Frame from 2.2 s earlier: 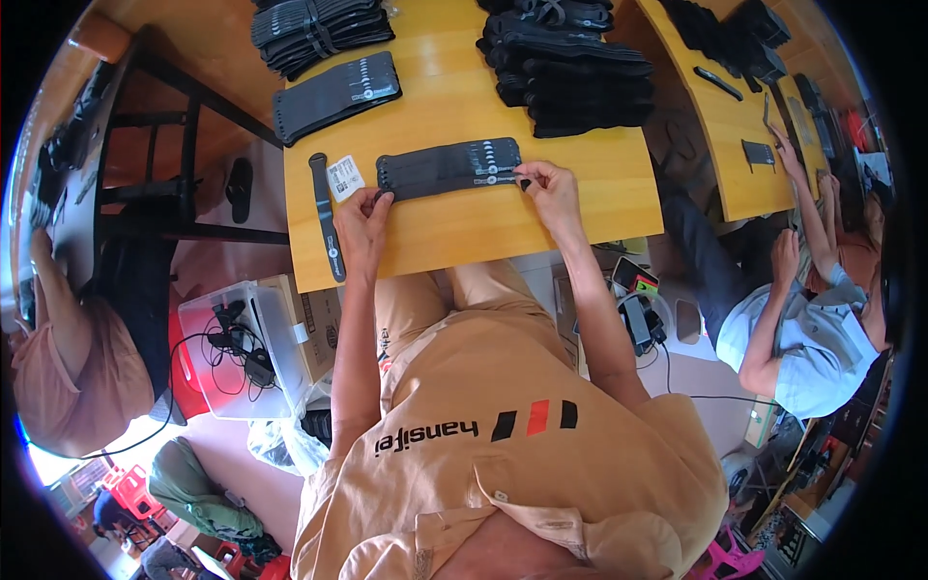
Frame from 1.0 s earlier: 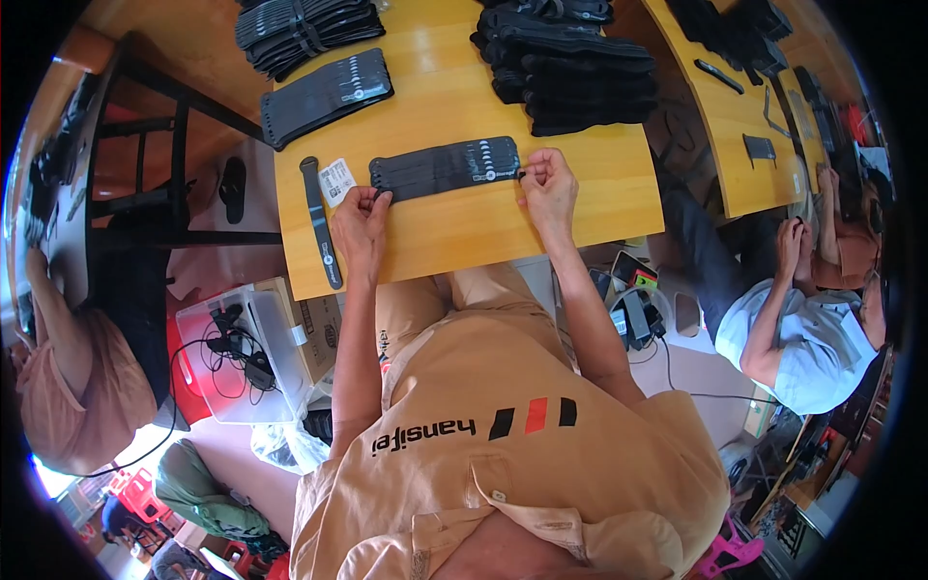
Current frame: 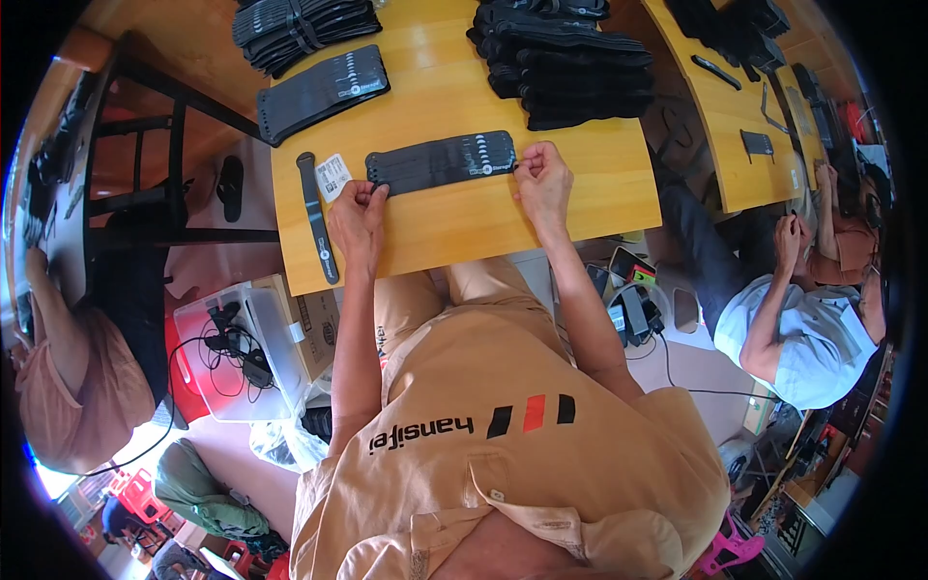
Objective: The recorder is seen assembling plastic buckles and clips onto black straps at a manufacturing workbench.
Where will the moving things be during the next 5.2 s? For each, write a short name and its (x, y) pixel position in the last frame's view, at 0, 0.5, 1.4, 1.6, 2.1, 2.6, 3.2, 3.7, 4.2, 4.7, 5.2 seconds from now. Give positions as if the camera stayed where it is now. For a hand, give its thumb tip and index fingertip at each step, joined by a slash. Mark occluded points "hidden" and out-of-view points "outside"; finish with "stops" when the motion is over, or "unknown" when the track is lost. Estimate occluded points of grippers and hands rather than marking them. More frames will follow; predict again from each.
dark gray strap with white logo: (315, 216) (315, 216) (315, 216) (315, 216) (315, 206) (324, 233) (353, 228) (375, 197) (361, 184) (396, 160) (356, 218)
left hand: (383, 186)/(371, 191) (384, 186)/(371, 191) (384, 180)/(359, 166) (453, 195)/(412, 146) (341, 227)/(302, 216) (351, 258)/(348, 245) (411, 254)/(428, 242) (446, 230)/(450, 225) (437, 215)/(444, 209) (450, 228)/(474, 242) (431, 271)/(421, 280)
right hand: (522, 165)/(525, 156) (522, 164)/(523, 158) (523, 160)/(523, 149) (457, 181)/(472, 135) (493, 171)/(494, 145) (449, 256)/(439, 238) (455, 272)/(442, 261) (478, 243)/(469, 240) (474, 224)/(465, 219) (482, 256)/(481, 251) (453, 275)/(454, 270)

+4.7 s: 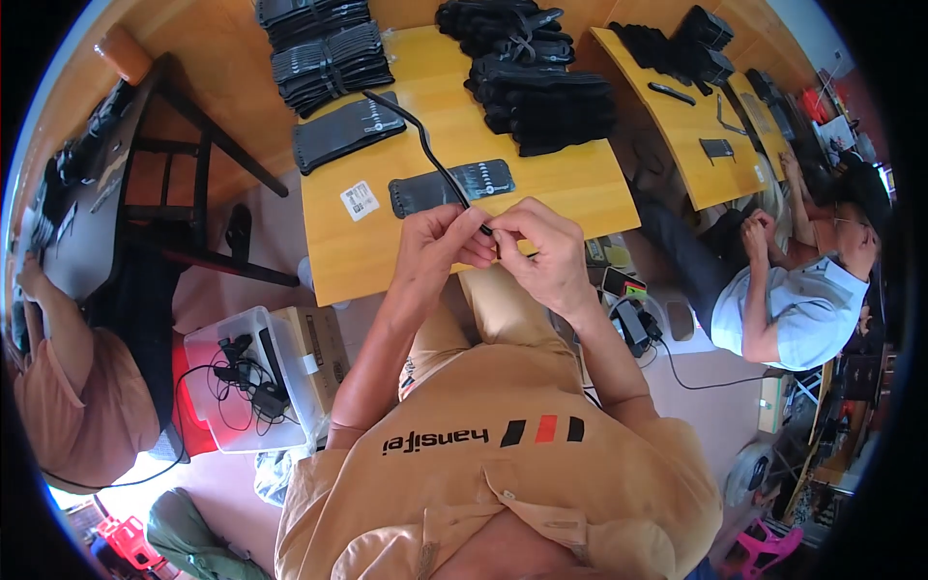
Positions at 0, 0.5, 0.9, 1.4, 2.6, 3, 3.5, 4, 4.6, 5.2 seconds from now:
dark gray strap with white logo: (434, 159) (400, 206) (444, 186) (442, 174) (408, 203) (406, 213) (414, 212) (437, 184) (409, 236) (407, 233)
left hand: (475, 208)/(492, 225) (461, 246)/(451, 259) (482, 258)/(483, 259) (473, 252)/(474, 251) (456, 251)/(455, 265) (442, 264)/(439, 275) (434, 271)/(428, 283) (418, 272)/(425, 275) (407, 258)/(427, 278) (413, 260)/(426, 276)
right hand: (500, 232)/(500, 224) (477, 254)/(478, 248) (501, 254)/(500, 249) (493, 252)/(496, 250) (473, 246)/(469, 240) (456, 255)/(457, 249) (449, 264)/(448, 260) (443, 264)/(440, 259) (435, 256)/(421, 248) (433, 259)/(422, 248)

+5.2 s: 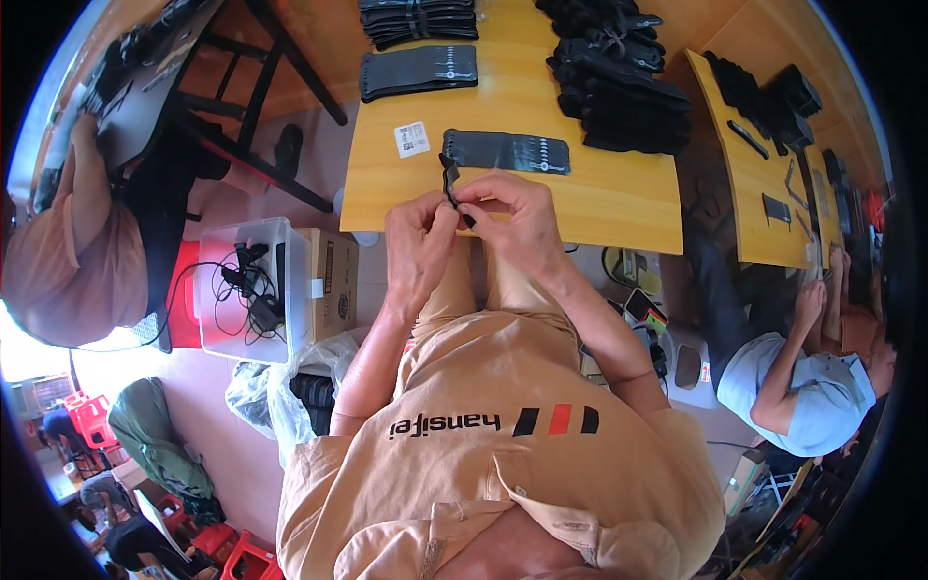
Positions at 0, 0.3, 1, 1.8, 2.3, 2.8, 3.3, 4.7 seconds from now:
dark gray strap with white logo: (450, 177) (439, 176) (315, 181) (378, 198) (365, 200) (372, 200) (372, 190) (383, 179)
left hand: (448, 205)/(456, 226) (409, 217)/(418, 240) (251, 221)/(259, 237) (419, 229)/(411, 241) (417, 228)/(410, 242) (423, 231)/(415, 245) (426, 219)/(420, 232) (424, 202)/(423, 224)
right hand: (468, 210)/(460, 196) (503, 185)/(499, 169) (454, 168)/(449, 136) (435, 226)/(426, 213) (435, 224)/(425, 213) (444, 227)/(431, 215) (444, 212)/(438, 204) (441, 201)/(433, 197)

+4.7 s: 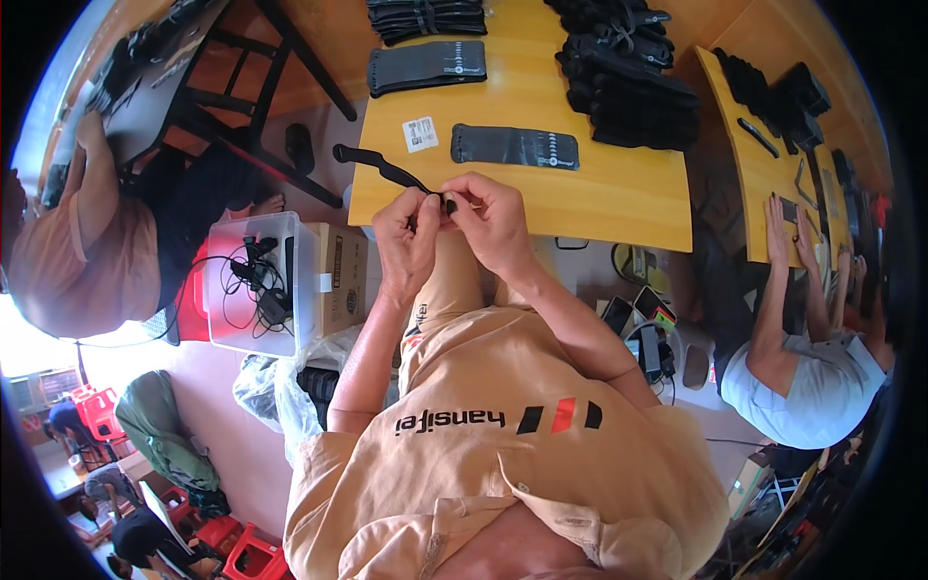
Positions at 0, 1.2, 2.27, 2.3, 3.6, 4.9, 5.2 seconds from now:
dark gray strap with white logo: (392, 173) (442, 200) (407, 175) (403, 171) (426, 217) (387, 229) (161, 313)
dark gray strap with white logo: hidden hidden hidden hidden hidden (460, 214) (605, 184)
left hand: (432, 196)/(431, 218) (438, 223)/(434, 251) (405, 223)/(392, 213) (406, 223)/(389, 215) (420, 216)/(425, 243) (347, 225)/(351, 250) (157, 315)/(167, 329)
right hand: (450, 195)/(441, 191) (467, 234)/(467, 253) (435, 226)/(448, 235) (434, 225)/(448, 233) (443, 232)/(442, 254) (495, 216)/(495, 239) (690, 187)/(682, 217)

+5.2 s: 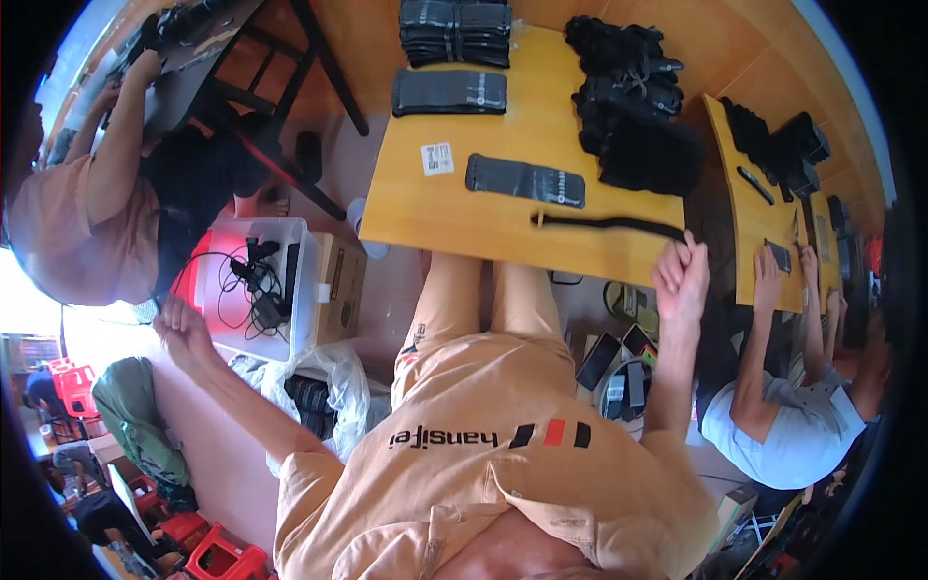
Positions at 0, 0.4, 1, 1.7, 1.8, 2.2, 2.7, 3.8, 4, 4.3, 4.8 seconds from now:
dark gray strap with white logo: (162, 300) (330, 171) (398, 188) (419, 187) stops
dark gray strap with white logo: (609, 223) (578, 256) (568, 255) (543, 261) (533, 255) (561, 265) (561, 268) (539, 256) (506, 197) (519, 162) (533, 149)
left hand: (157, 302)/(165, 317) (288, 203)/(308, 202) (373, 233)/(391, 235) (415, 252)/(409, 239) (501, 269)/(499, 234) (545, 270)/(557, 255) (548, 271)/(561, 259) (529, 261)/(538, 249) (512, 221)/(507, 196) (510, 215)/(505, 200) (507, 208)/(506, 198)
right hand: (688, 231)/(678, 258) (662, 237)/(658, 274) (636, 246)/(634, 275) (588, 266)/(583, 281) (563, 268)/(567, 284) (586, 268)/(579, 266) (580, 276)/(576, 270) (556, 257)/(549, 254) (537, 223)/(533, 220) (528, 211)/(531, 204) (523, 213)/(525, 204)

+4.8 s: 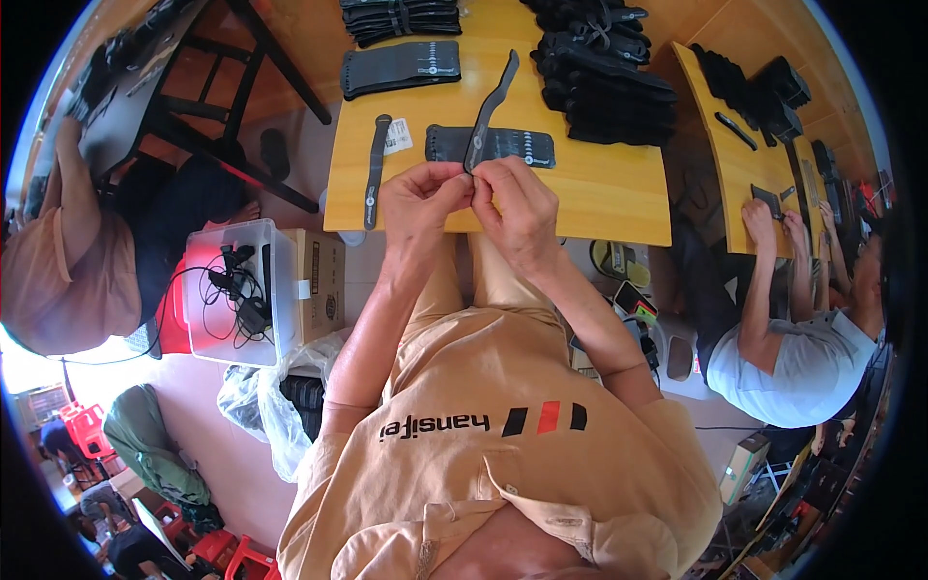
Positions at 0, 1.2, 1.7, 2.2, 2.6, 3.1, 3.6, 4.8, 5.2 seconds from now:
dark gray strap with white logo: (486, 112) (471, 120) (478, 112) (497, 116) (488, 152) (542, 219) (536, 205) (554, 215) (551, 219)
left hand: (465, 177)/(464, 167) (478, 175)/(486, 181) (462, 184)/(473, 183) (450, 196)/(453, 201) (462, 221)/(463, 231) (501, 258)/(500, 273) (506, 257)/(507, 271) (560, 273)/(545, 282) (553, 272)/(544, 276)
right hand: (484, 181)/(483, 171) (494, 179)/(496, 170) (481, 187)/(483, 177) (463, 208)/(469, 194) (485, 225)/(485, 217) (519, 265)/(522, 261) (525, 267)/(525, 250) (569, 282)/(571, 274) (562, 274)/(559, 270)

